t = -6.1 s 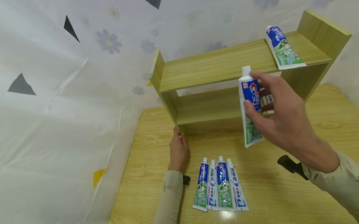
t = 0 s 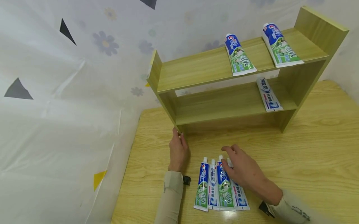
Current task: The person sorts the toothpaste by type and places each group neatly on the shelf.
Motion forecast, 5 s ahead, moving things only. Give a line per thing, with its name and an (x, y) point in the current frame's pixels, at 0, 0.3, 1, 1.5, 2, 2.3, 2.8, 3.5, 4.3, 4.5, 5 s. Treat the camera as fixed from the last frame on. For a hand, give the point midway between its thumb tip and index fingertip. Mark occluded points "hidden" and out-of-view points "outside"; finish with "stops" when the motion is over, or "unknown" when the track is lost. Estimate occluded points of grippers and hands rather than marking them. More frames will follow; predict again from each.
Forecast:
white toothpaste tube with blue lettering: (238, 189) (238, 189) (238, 188) (240, 188) (241, 188) (242, 185) (247, 173) (250, 148) (252, 124) (249, 119) (242, 108)
right hand: (223, 155) (224, 162) (228, 166) (229, 170) (230, 170) (232, 167) (236, 154) (240, 131) (242, 107) (239, 104) (232, 92)

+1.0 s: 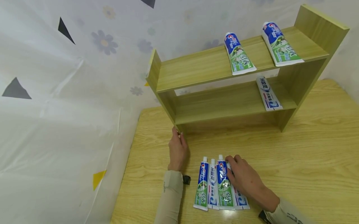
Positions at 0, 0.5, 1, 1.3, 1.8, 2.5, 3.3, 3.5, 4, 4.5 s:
white toothpaste tube with blue lettering: (238, 187) (239, 187) (240, 187) (241, 185) (247, 172) (249, 148) (252, 123) (249, 118) (242, 107) (239, 102)
right hand: (228, 165) (229, 169) (230, 170) (231, 166) (236, 154) (239, 130) (242, 106) (238, 103) (232, 91) (230, 86)

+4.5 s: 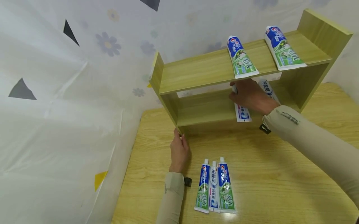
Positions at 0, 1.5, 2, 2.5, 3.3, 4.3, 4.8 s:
right hand: (232, 89) (234, 87) (236, 98) (223, 144) (218, 166) (220, 170) (220, 171)

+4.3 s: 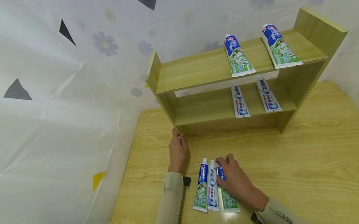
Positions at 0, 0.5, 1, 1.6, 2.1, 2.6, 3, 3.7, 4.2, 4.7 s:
blue and green Crest toothpaste tube: (227, 186) (229, 186) (230, 187) (231, 175) (231, 163) (231, 151) (230, 145) (225, 132) (221, 123) (216, 111)
right hand: (218, 169) (218, 170) (219, 169) (220, 157) (220, 146) (220, 134) (219, 129) (214, 116) (211, 109) (206, 97)

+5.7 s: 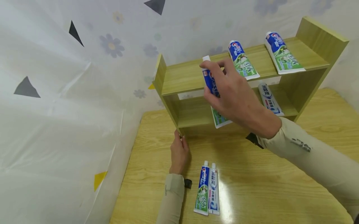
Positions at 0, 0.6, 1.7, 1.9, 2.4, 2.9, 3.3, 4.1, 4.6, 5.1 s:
blue and green Crest toothpaste tube: (216, 94) (209, 81) (202, 73) (202, 71) (204, 67) (202, 68) stops
right hand: (206, 77) (199, 61) (194, 58) (195, 60) (199, 59) (197, 59) (197, 58) (197, 49) (202, 34) (214, 81)

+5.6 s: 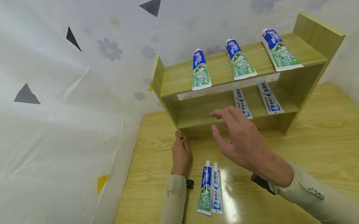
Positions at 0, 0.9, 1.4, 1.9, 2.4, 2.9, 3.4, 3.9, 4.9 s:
white toothpaste tube with blue lettering: (217, 189) (217, 189) (217, 189) (217, 189) (217, 189) (217, 190) (221, 192) (223, 193) (223, 166)
right hand: (214, 122) (214, 142) (214, 153) (215, 162) (215, 171) (213, 176) (213, 178) (214, 179) (216, 151)

